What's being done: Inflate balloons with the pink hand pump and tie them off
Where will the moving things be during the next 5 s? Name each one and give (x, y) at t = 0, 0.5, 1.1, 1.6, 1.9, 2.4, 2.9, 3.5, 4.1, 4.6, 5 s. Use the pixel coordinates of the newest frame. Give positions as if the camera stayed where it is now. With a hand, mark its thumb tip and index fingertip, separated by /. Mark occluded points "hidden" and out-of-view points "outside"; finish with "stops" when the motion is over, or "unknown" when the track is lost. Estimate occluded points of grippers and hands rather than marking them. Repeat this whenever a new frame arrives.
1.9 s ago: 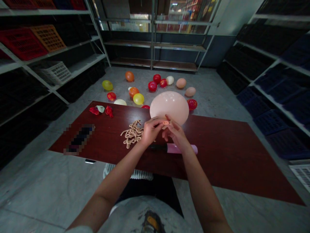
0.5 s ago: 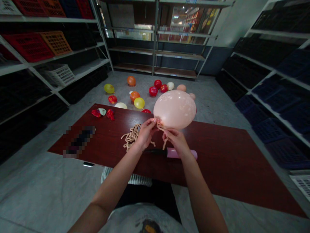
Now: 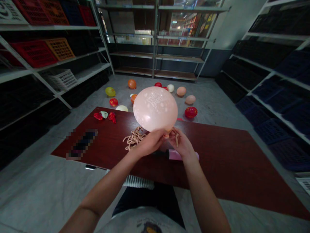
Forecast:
peach balloon: (155, 109) (166, 117) (164, 117) (164, 117) (165, 117) (160, 116) (162, 116) (166, 118) (164, 117) (161, 119) (166, 121)
short beige string: (176, 137) (168, 136) (159, 135) (160, 137) (154, 129) (159, 129) (160, 131) (162, 132) (161, 134) (158, 131) (157, 132)
left hand: (165, 137)/(167, 138) (163, 134)/(161, 136) (158, 130)/(157, 133) (161, 132)/(160, 129) (153, 126)/(155, 134) (162, 135)/(163, 134) (161, 135)/(161, 133) (164, 135)/(162, 134) (162, 133)/(161, 133) (152, 125)/(150, 131) (154, 127)/(151, 128)
right hand: (172, 128)/(174, 131) (171, 132)/(170, 138) (166, 135)/(163, 134) (159, 139)/(159, 138) (160, 135)/(159, 137) (165, 134)/(163, 134) (165, 135)/(163, 135) (165, 134)/(164, 132) (163, 135)/(162, 134) (162, 135)/(161, 137) (161, 134)/(160, 136)

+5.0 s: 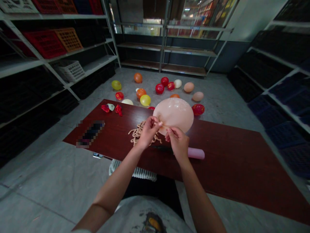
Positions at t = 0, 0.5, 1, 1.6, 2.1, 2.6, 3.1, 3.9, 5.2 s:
peach balloon: (173, 116) (172, 116) (179, 105) stops
pink hand pump: (191, 153) (191, 153) (191, 153) (185, 154) (155, 146) (139, 149) (146, 148) (154, 136) (153, 139)
red balloon with gold print: (119, 110) (119, 110) (119, 110) (119, 110) (119, 110) (118, 110) (130, 121) (139, 111) (145, 114)
short beige string: (164, 126) (161, 125) (169, 111) hidden hidden hidden hidden hidden hidden
left hand: (161, 121)/(157, 122) (155, 118)/(152, 113) (164, 106)/(164, 104) (153, 117)/(155, 113) (121, 124)/(121, 121) (124, 114)/(121, 114) (131, 119)/(132, 118) (143, 108)/(146, 106) (152, 112)/(159, 114)
right hand: (168, 129)/(167, 131) (168, 132)/(167, 133) (177, 137)/(175, 134) (176, 154)/(178, 144) (161, 146)/(163, 144) (155, 136)/(151, 143) (165, 132)/(156, 139) (163, 128)/(158, 138) (164, 128)/(154, 135)

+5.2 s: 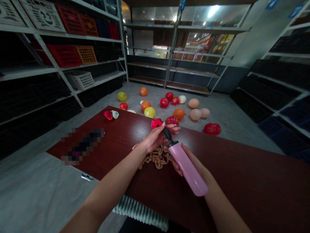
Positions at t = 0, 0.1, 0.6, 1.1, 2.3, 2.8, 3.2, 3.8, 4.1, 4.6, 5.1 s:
pink hand pump: (185, 164) (185, 164) (172, 160) (173, 145) (168, 141) (182, 140) (176, 142) (166, 142) (174, 141) (181, 142) (170, 146)
red balloon with gold print: (156, 124) (157, 123) (137, 125) (110, 116) (122, 121) (107, 121) (115, 124) (121, 122) (113, 122) (106, 122) (122, 122)
left hand: (165, 122)/(174, 125) (165, 123)/(174, 125) (149, 117)/(153, 119) (126, 111)/(129, 120) (141, 119)/(140, 127) (130, 114)/(129, 124) (137, 119)/(136, 128) (143, 120)/(143, 129) (136, 117)/(135, 126) (130, 114)/(129, 125) (145, 120)/(143, 132)
right hand: (179, 144)/(166, 153) (180, 144)/(168, 155) (169, 163)/(163, 149) (179, 154)/(181, 144) (174, 146)/(178, 141) (190, 146)/(193, 138) (183, 148)/(187, 142) (172, 147)/(178, 143) (182, 146)/(186, 140) (189, 147)/(193, 140) (173, 153)/(179, 149)

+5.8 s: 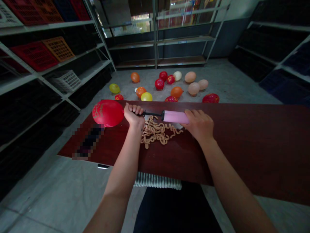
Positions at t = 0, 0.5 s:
pink hand pump: (173, 116) (180, 117)
red balloon with gold print: (108, 113) (98, 112)
left hand: (128, 102)/(130, 111) (122, 100)/(124, 112)

